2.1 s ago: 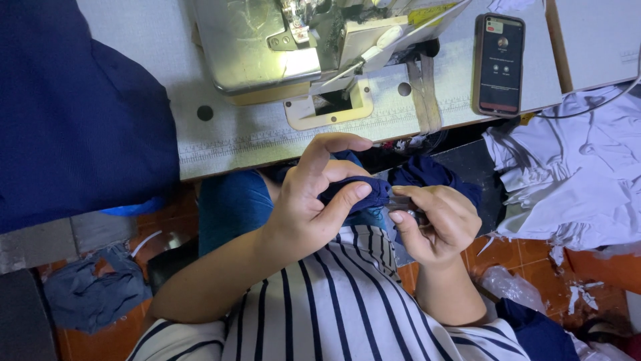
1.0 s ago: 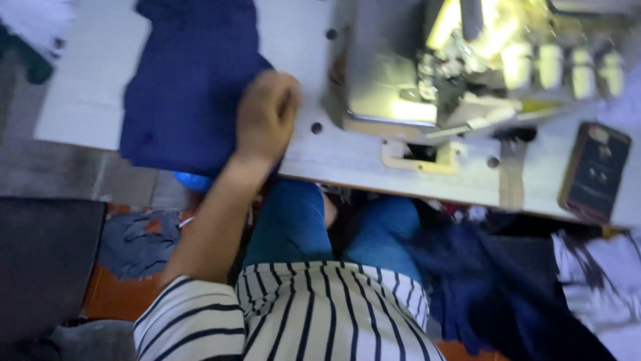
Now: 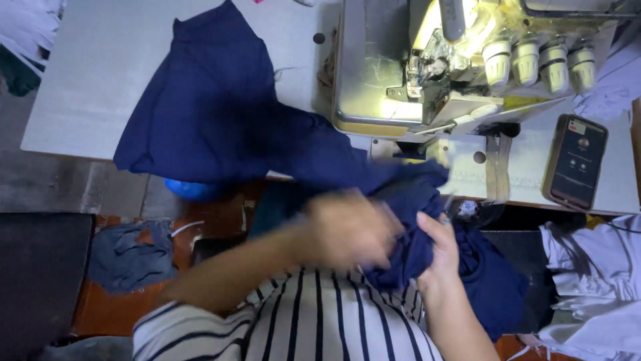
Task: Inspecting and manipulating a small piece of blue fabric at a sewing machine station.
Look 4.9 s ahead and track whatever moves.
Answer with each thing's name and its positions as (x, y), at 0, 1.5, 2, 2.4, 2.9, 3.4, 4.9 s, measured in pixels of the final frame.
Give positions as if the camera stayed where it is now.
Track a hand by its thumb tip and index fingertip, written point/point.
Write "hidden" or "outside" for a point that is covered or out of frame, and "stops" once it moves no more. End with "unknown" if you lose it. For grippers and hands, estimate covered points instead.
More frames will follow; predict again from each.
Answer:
navy blue fabric piece: (391, 196) (444, 217) (453, 225) (439, 226) (460, 196) (457, 192) (476, 190)
small black thread snips: hidden (484, 242) (532, 243) (494, 240) (470, 260) (472, 249) (498, 261)
left hand: (374, 219)/(376, 200) (434, 272)/(457, 223) (415, 242)/(443, 245) (425, 205)/(415, 190) (437, 230)/(456, 206) (436, 227)/(436, 222) (429, 234)/(437, 181)
right hand: (422, 217)/(415, 206) (448, 235)/(470, 213) (507, 243)/(502, 204) (460, 230)/(472, 221) (452, 238)/(452, 235) (460, 245)/(481, 225) (459, 251)/(498, 234)

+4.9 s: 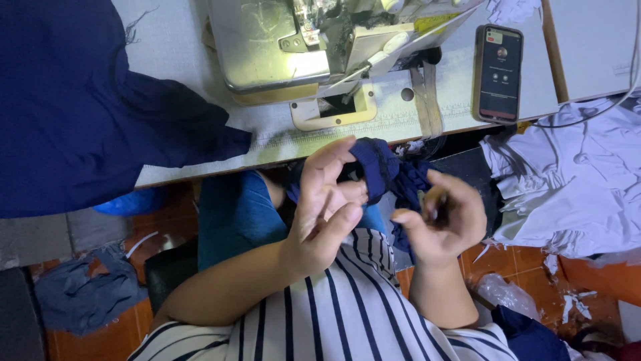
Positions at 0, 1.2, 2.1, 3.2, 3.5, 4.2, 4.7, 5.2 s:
navy blue fabric piece: hidden (377, 137) hidden (358, 183) (353, 184) (356, 184) (372, 214) (459, 224)
navy blue fabric piece: (80, 112) (80, 112) (80, 112) (80, 112) (80, 112) (80, 112) (80, 112) (19, 129)
small black thread snips: (437, 208) (415, 210) (412, 198) (431, 216) (423, 210) (397, 203) (430, 194) (445, 190)
left hand: (359, 205)/(353, 145) (375, 188)/(392, 171) (370, 194)/(375, 165) (360, 181)/(359, 155) (356, 177)/(353, 150) (359, 180)/(357, 155) (350, 173)/(355, 164) (132, 63)/(113, 54)
right hand: (398, 208)/(432, 180) (392, 196)/(389, 194) (401, 201)/(410, 187) (390, 212)/(397, 213) (403, 226)/(408, 194) (387, 207)/(393, 190) (402, 211)/(409, 192) (460, 195)/(461, 199)

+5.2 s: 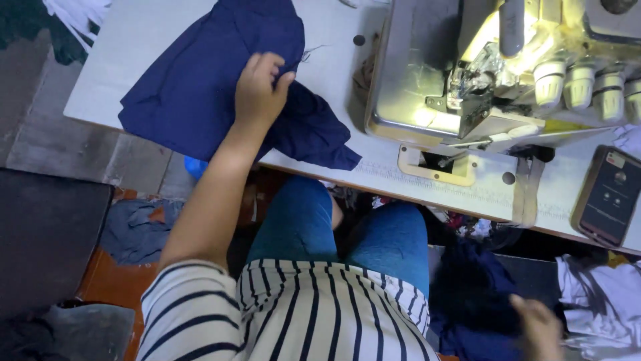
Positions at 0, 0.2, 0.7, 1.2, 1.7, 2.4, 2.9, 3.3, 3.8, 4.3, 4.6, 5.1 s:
navy blue fabric piece: (220, 95) (223, 92) (398, 194) (460, 237) (494, 237) (493, 238) (490, 235) (502, 232) (496, 236) (467, 257) (490, 251) (486, 241)
small black thread snips: (503, 288) (505, 290) (498, 289) (484, 288) (470, 278) (503, 287) (474, 265) (482, 269) (468, 273) (528, 287) (508, 287) (489, 289)
left hand: (294, 77)/(285, 67) (283, 65)/(278, 67) (428, 262)/(442, 240) (445, 214)/(448, 210) (441, 238)/(471, 209) (447, 248)/(458, 250) (451, 260)/(454, 258) (460, 266)/(463, 270) (451, 253)/(475, 233) (445, 246)/(453, 241) (452, 245)/(474, 212) (449, 237)/(466, 206)
right hand: (516, 302)/(515, 307) (497, 282)/(505, 285) (433, 261)/(436, 229) (458, 271)/(460, 274) (443, 254)/(471, 244) (473, 275)/(493, 255) (465, 260)/(473, 256) (469, 260)/(487, 263) (448, 261)/(488, 250) (499, 273)/(495, 274) (479, 271)/(483, 261) (457, 277)/(476, 258)

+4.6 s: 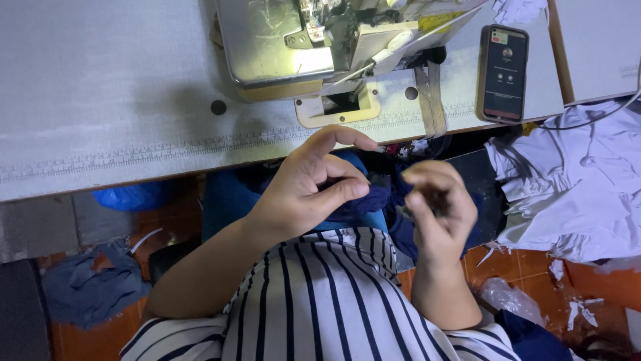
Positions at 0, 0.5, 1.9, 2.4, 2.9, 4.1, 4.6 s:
navy blue fabric piece: (363, 199) (363, 189) (376, 171) (358, 158) (358, 155) (422, 191) (532, 250)
small black thread snips: (435, 201) (417, 211) (395, 225) (410, 206) (401, 187) (531, 184) outside
left hand: (366, 185)/(374, 142) (361, 177)/(365, 139) (365, 174)/(371, 160) (370, 178)/(376, 169) (363, 171)/(368, 153) (387, 229)/(385, 210) (434, 235)/(432, 223)
right hand: (405, 196)/(408, 184) (384, 213)/(399, 185) (369, 209)/(382, 209) (397, 174)/(391, 185) (392, 188)/(394, 166) (496, 183)/(493, 176) outside

